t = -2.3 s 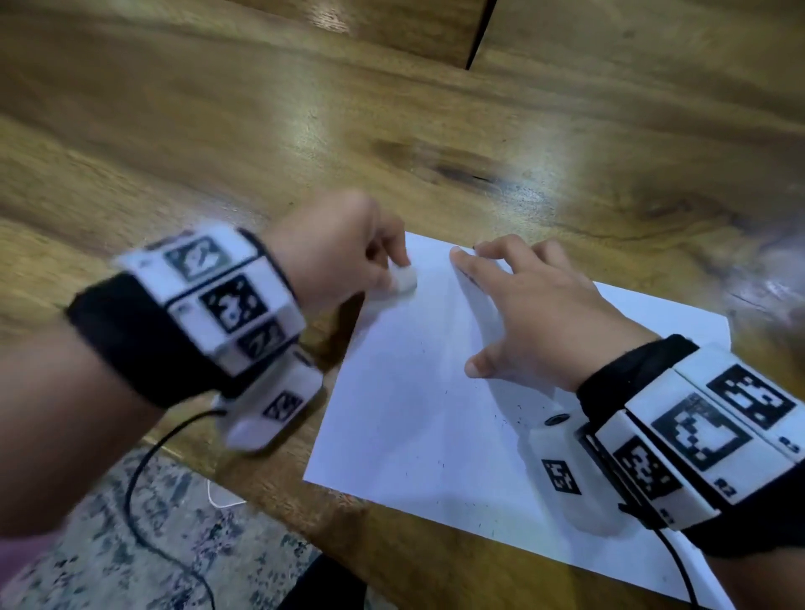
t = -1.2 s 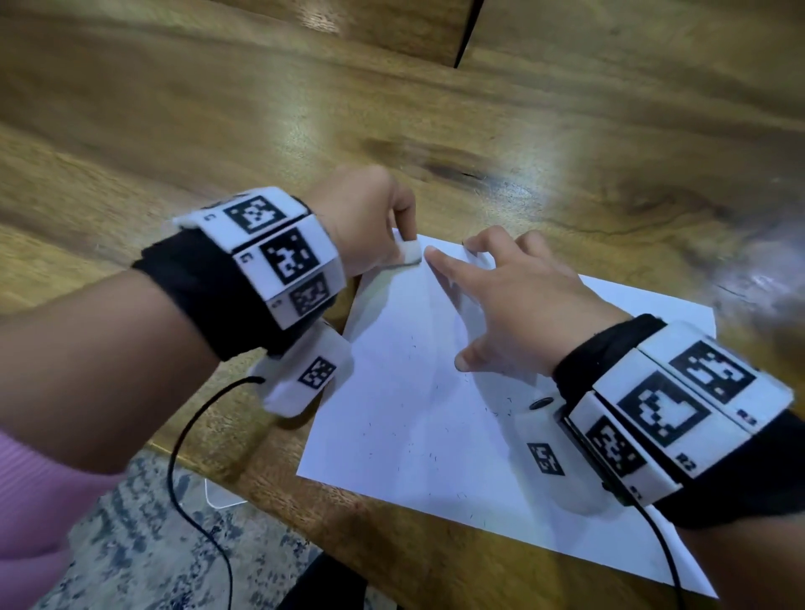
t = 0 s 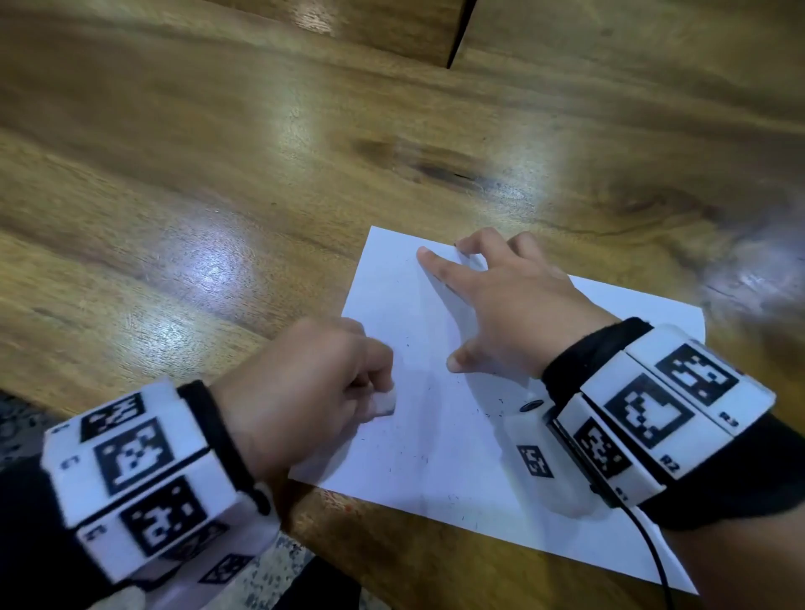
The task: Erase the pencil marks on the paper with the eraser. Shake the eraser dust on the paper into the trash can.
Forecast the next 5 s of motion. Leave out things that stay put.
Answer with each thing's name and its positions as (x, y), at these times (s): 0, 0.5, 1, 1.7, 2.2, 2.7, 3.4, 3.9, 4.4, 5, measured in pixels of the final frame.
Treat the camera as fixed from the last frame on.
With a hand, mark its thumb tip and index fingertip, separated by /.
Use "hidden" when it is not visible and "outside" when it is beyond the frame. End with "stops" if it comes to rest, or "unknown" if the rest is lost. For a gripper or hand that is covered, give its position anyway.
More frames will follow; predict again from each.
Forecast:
white eraser: (380, 404) (413, 436) (377, 481) (348, 427) (369, 476) (393, 453) (533, 215) (557, 211) stops
left hand: (404, 399)/(390, 389) (436, 425)/(420, 421) (384, 466)/(396, 453) (365, 431)/(348, 424) (376, 464)/(378, 453) (404, 443)/(407, 434) (530, 216)/(545, 205) (527, 189)/(542, 189) (415, 332)/(401, 253) (415, 327)/(405, 243)
right hand: (440, 362)/(414, 243) (440, 358)/(415, 242) (441, 358)/(416, 242) (440, 359)/(415, 243) (440, 359)/(415, 243) (439, 357)/(415, 241) (486, 406)/(475, 290) (631, 419)/(719, 389) (610, 413)/(692, 387) (651, 412)/(692, 388)

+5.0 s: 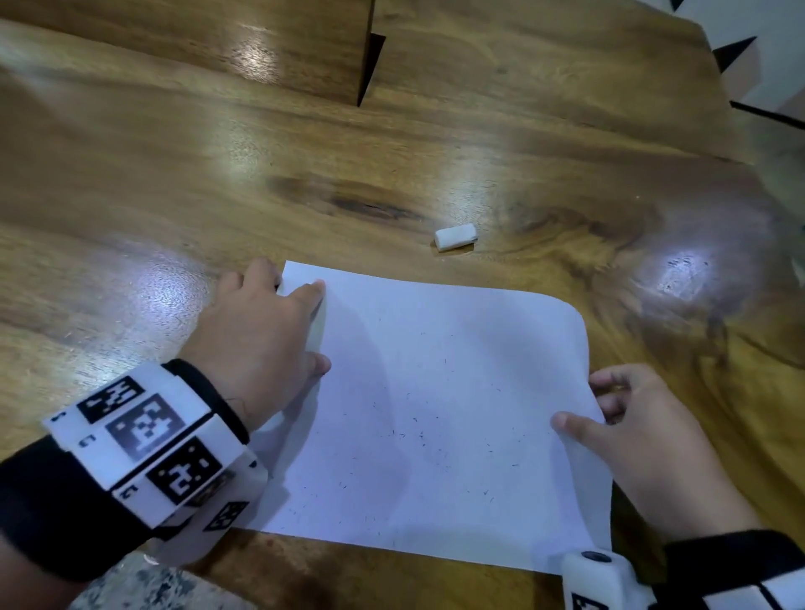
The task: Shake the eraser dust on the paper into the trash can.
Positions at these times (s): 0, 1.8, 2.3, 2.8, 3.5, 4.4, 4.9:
white sheet of paper: (428, 413) outside outside (165, 597) (174, 557) (169, 577) (167, 575)
left hand: (334, 355)/(321, 275) outside outside outside outside outside outside
right hand: (552, 412)/(583, 387) outside (143, 582)/(115, 571) (206, 507)/(185, 479) outside/(102, 587) (222, 505)/(239, 472) (126, 566)/(131, 517)

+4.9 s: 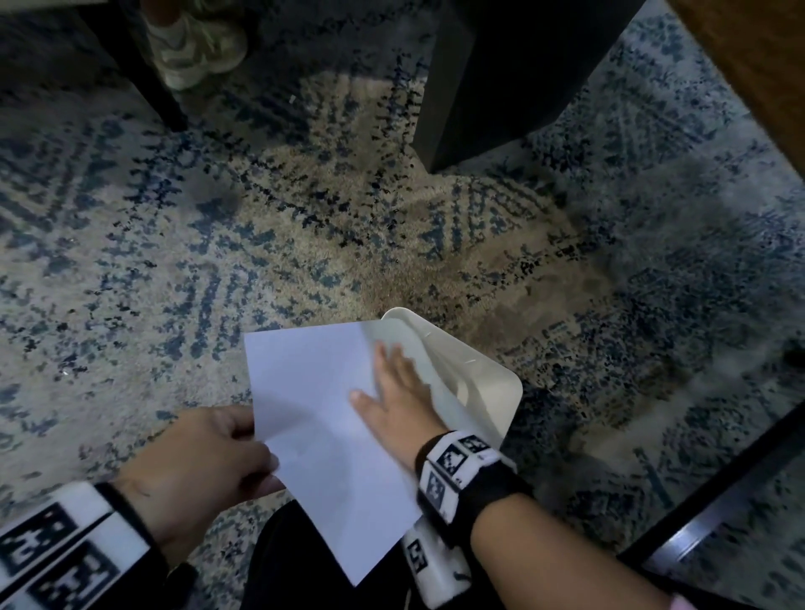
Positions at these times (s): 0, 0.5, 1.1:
white sheet of paper: (352, 428) (357, 427) (369, 410)
left hand: (272, 462)/(308, 431) (283, 464)/(331, 420) (298, 455)/(336, 420)
right hand: (351, 387)/(376, 340) (359, 379)/(367, 348) (422, 435)/(428, 418)

